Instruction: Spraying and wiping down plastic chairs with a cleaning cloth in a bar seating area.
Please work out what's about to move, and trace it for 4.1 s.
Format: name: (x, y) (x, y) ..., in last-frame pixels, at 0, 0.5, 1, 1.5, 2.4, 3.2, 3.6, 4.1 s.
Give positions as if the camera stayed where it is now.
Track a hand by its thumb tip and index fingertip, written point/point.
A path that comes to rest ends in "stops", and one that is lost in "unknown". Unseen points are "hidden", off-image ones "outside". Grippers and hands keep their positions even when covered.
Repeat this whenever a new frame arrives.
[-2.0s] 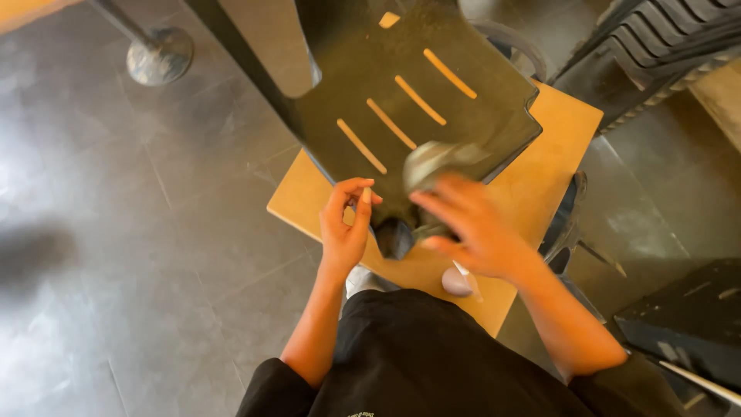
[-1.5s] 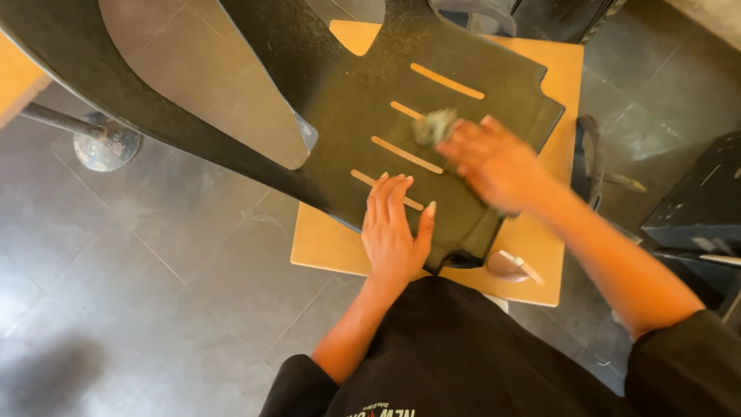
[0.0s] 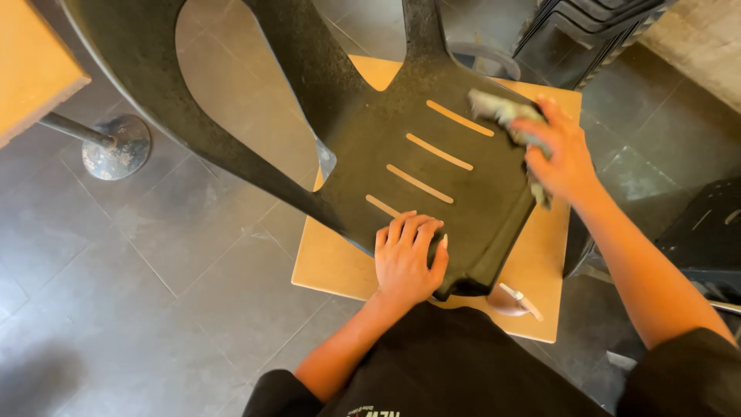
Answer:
black plastic chair: (394, 137) (397, 116) (395, 122) (402, 137) (410, 135) (411, 145) (426, 153) (424, 160)
grey-green cleaning cloth: (512, 118) (501, 180) (487, 180) (443, 118) (472, 91) (384, 190) (377, 123) (330, 169)
left hand: (443, 240)/(438, 221) (311, 175)/(305, 162) (349, 221)/(313, 187) (342, 213)/(308, 189) (346, 217)/(326, 204) (336, 215)/(321, 208) (336, 215)/(311, 199) (351, 219)/(313, 198)
right hand: (534, 152)/(516, 124) (493, 215)/(496, 191) (488, 231)/(492, 200) (427, 193)/(440, 134) (453, 140)/(471, 92) (405, 248)/(379, 216) (390, 177)/(368, 151) (352, 202)/(326, 178)

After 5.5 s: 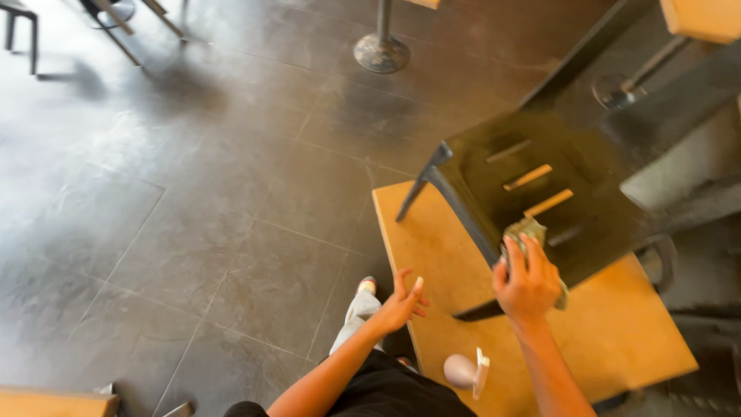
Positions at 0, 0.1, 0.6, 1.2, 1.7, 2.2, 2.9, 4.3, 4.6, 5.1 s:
black plastic chair: (573, 168) (576, 167) (591, 170) (467, 129) (451, 107) (422, 162) (420, 134) (405, 134) (408, 135) (440, 135)
grey-green cleaning cloth: (527, 235) (521, 230) (495, 214) (396, 166) (430, 162) (407, 204) (433, 215) (397, 206) (467, 210) (457, 220)
left hand: (419, 283)/(412, 270) (426, 272)/(409, 256) (465, 231)/(478, 228) (355, 160)/(364, 153) (396, 153)/(391, 151) (421, 179)/(406, 176) (430, 179)/(407, 174) (397, 182)/(378, 160) (392, 170)/(376, 139) (419, 180)/(409, 147)
right hand: (506, 260)/(509, 237) (497, 251)/(501, 229) (486, 252)/(489, 215) (395, 206)/(400, 181) (436, 187)/(433, 169) (413, 217)/(409, 208) (438, 211)/(442, 216) (410, 230)/(400, 217) (475, 215)/(468, 203) (456, 243)/(455, 226)

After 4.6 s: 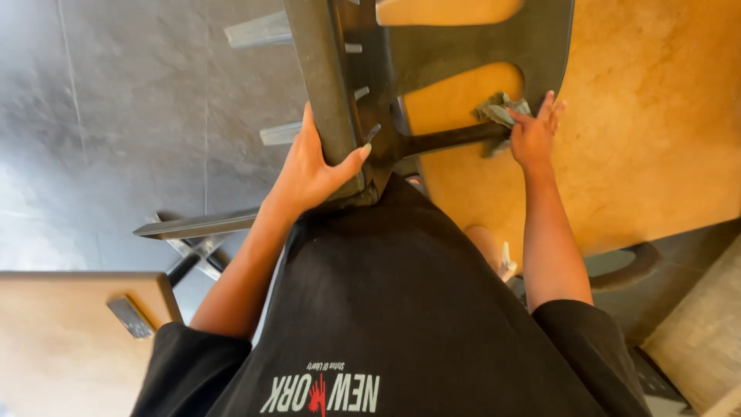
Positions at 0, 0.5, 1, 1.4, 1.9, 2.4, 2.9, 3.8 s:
black plastic chair: (382, 70) (440, 59) (475, 65) (469, 60) (459, 31) (458, 50) (448, 61) (464, 74)
grey-green cleaning cloth: (501, 114) (487, 134) (457, 142) (482, 93) (474, 59) (564, 109) (509, 93) (537, 167)
left hand: (363, 144)/(329, 89) (409, 153)/(389, 89) (436, 140)/(425, 35) (431, 143)/(445, 54) (405, 123)/(439, 76) (418, 124)/(441, 78) (425, 129)/(446, 86) (434, 136)/(456, 89)
right hand: (513, 120)/(504, 103) (485, 167)/(484, 144) (464, 148)/(462, 130) (466, 131)/(474, 106) (447, 83)/(468, 67) (552, 128)/(574, 119) (522, 114)/(539, 105) (528, 175)/(543, 175)

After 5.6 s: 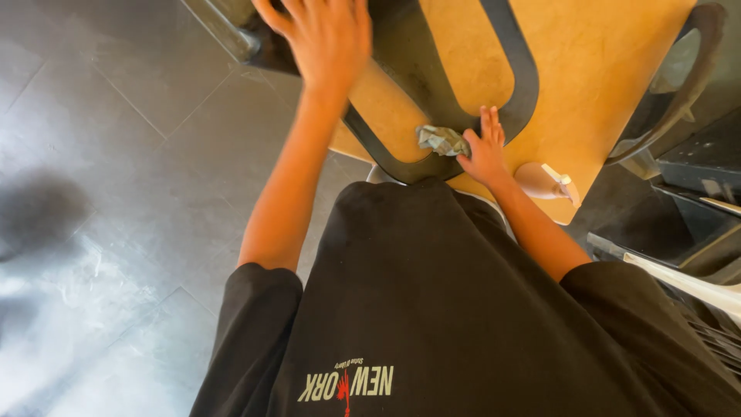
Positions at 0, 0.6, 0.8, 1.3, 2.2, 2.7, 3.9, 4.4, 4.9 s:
black plastic chair: (391, 41) (389, 25) (398, 13) (434, 37) (330, 92) (334, 71) (322, 130) (305, 183) (301, 239)
grey-green cleaning cloth: (442, 141) (452, 154) (455, 149) (458, 188) (448, 86) (469, 169) (368, 226) (263, 239) (254, 308)
right hand: (459, 152)/(466, 136) (466, 166)/(478, 154) (460, 170)/(473, 160) (465, 206)/(478, 203) (427, 86)/(448, 90) (468, 158)/(475, 175) (340, 217)/(345, 232) (259, 254)/(275, 261) (259, 314)/(272, 311)

